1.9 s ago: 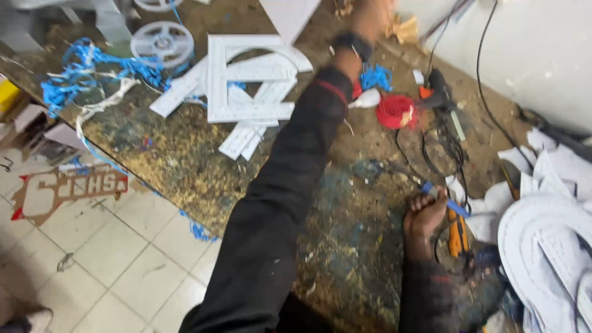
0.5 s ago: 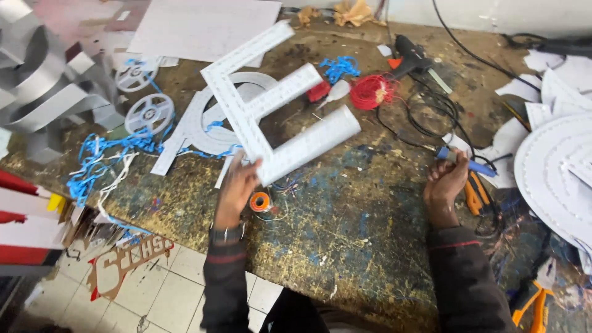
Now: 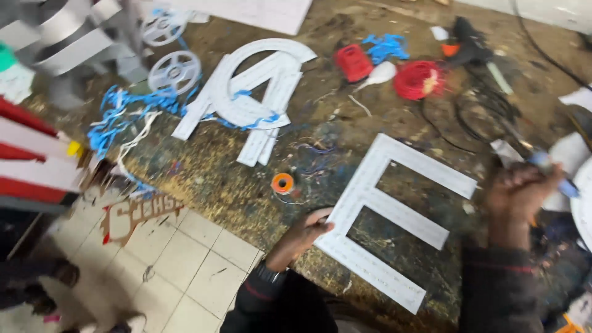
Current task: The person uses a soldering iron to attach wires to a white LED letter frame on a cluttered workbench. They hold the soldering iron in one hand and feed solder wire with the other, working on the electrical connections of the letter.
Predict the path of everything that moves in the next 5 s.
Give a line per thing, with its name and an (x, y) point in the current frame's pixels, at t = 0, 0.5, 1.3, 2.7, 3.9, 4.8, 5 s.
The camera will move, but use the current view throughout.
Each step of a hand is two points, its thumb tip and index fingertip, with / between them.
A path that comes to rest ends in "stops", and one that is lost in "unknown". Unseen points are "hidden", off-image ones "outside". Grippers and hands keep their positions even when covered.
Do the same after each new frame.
white LED letter E: (388, 211) (387, 203) (389, 196) (400, 185) stops
blue-handled soldering iron: (538, 162) (463, 163) (441, 165) (444, 168) (415, 164) (379, 189) (374, 201)
orange spool of solder wire: (282, 183) (282, 183) (282, 183) (257, 168) stops
thin electrical wire: hidden hidden hidden (303, 174) (370, 173) (364, 205) (359, 223)
left hand: (333, 223)/(337, 208) (308, 201)/(308, 193) (341, 249)/(337, 225) (301, 180)/(297, 176) (345, 188)/(349, 183) (355, 207)/(364, 218) (345, 222)/(354, 233)
right hand: (559, 164)/(535, 180) (482, 156)/(470, 166) (462, 164)/(448, 168) (463, 165)/(449, 165) (395, 186)/(412, 172) (366, 212)/(376, 198) (372, 226)/(373, 212)

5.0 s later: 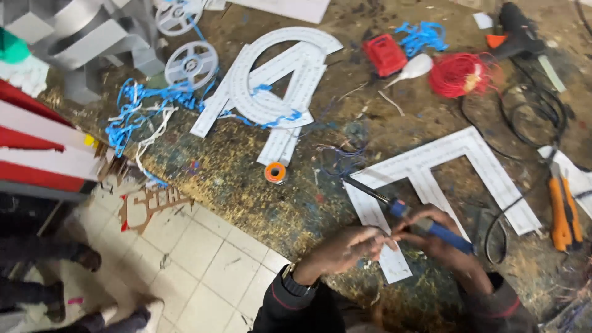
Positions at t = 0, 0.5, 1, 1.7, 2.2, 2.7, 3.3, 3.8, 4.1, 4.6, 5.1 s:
blue-handled soldering iron: (407, 214) (406, 211) (402, 226) (457, 190) (446, 195) (422, 179) (420, 180) (414, 185) (407, 184) stops
thin electrical wire: (390, 238) (390, 238) (386, 252) (293, 203) (331, 216) (329, 228) (338, 207) (336, 219) stops
left hand: (377, 238)/(386, 250) (387, 243)/(386, 238) (381, 259)/(390, 252) (295, 203)/(286, 211) (327, 207)/(338, 212) (327, 234)/(331, 227) (338, 208)/(342, 204) (328, 226)/(338, 211) (337, 223)/(338, 219) (339, 213)/(339, 210) (342, 215)/(340, 211)
right hand: (403, 241)/(405, 225) (394, 238)/(406, 218) (389, 250)/(398, 231) (457, 197)/(464, 202) (457, 190)/(452, 199) (436, 171)/(422, 175) (437, 170)/(422, 172) (425, 171)/(412, 180) (418, 171)/(405, 179) stops

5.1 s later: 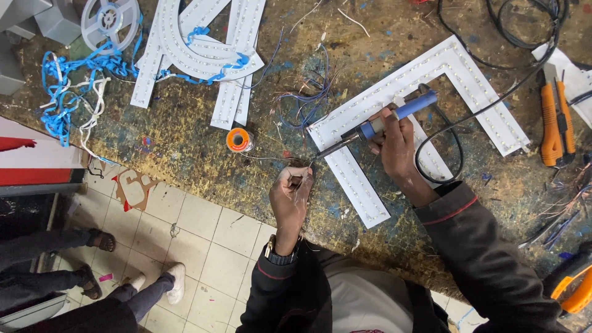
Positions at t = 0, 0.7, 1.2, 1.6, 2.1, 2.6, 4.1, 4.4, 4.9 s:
blue-handled soldering iron: (375, 127) (375, 127) (375, 127) (377, 128) (379, 126) (395, 115) (408, 119) (404, 125) (403, 127)
thin electrical wire: (304, 182) (304, 183) (304, 183) (305, 182) (303, 183) (332, 217) (333, 212) (342, 212) (346, 213)
left hand: (310, 173)/(308, 170) (311, 173)/(307, 170) (311, 173)/(307, 172) (304, 170)/(303, 168) (307, 172)/(305, 169) (338, 214)/(335, 199) (326, 191)/(329, 190) (337, 188)/(333, 183) (336, 187)/(336, 176)
right hand: (386, 111)/(374, 123) (389, 111)/(375, 123) (389, 111)/(376, 123) (388, 111)/(376, 124) (393, 111)/(379, 122) (414, 105)/(394, 108) (418, 101)/(401, 115) (407, 104)/(396, 121) (407, 108)/(395, 124)

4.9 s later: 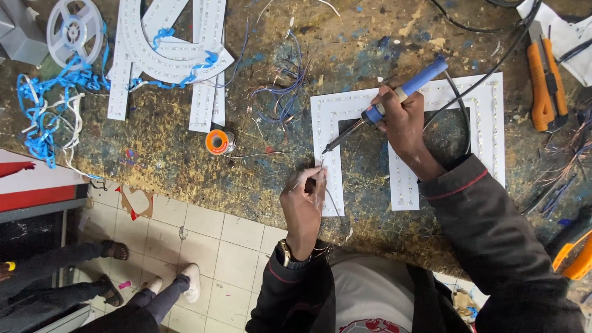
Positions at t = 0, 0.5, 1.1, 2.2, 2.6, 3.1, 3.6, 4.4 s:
thin electrical wire: (334, 203) (335, 206) (333, 205) (331, 204) (319, 212) (314, 219) (321, 227) (320, 226)
left hand: (322, 178)/(320, 167) (322, 181)/(317, 176) (323, 178)/(319, 175) (322, 179)/(318, 178) (321, 194)/(316, 196) (310, 197)/(310, 193) (312, 199)/(318, 181) (313, 200)/(314, 188)

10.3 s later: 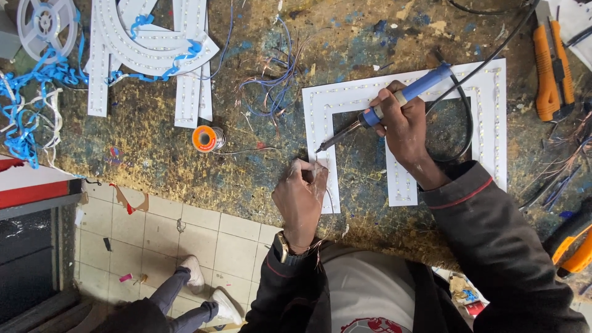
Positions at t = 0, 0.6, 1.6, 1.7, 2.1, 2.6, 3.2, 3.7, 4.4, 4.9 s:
orange spool of solder wire: (206, 139) (206, 139) (206, 139) (206, 139) (206, 139) (206, 139) (206, 139) (206, 139) (206, 139) (225, 148)
thin electrical wire: (331, 202) (332, 202) (332, 201) (333, 201) (333, 201) (334, 198) (328, 182) (328, 199) (336, 202) (336, 202)
left hand: (319, 172)/(314, 174) (320, 170)/(314, 171) (323, 169)/(315, 171) (323, 168)/(314, 172) (323, 169)/(315, 171) (322, 196)/(316, 182) (368, 205)/(368, 182) (345, 201)/(346, 195) (286, 175)/(286, 171) (301, 201)/(313, 188)
right hand: (384, 88)/(373, 106) (389, 88)/(376, 107) (383, 89)/(372, 107) (383, 89)/(372, 107) (383, 93)/(376, 107) (400, 85)/(382, 101) stops

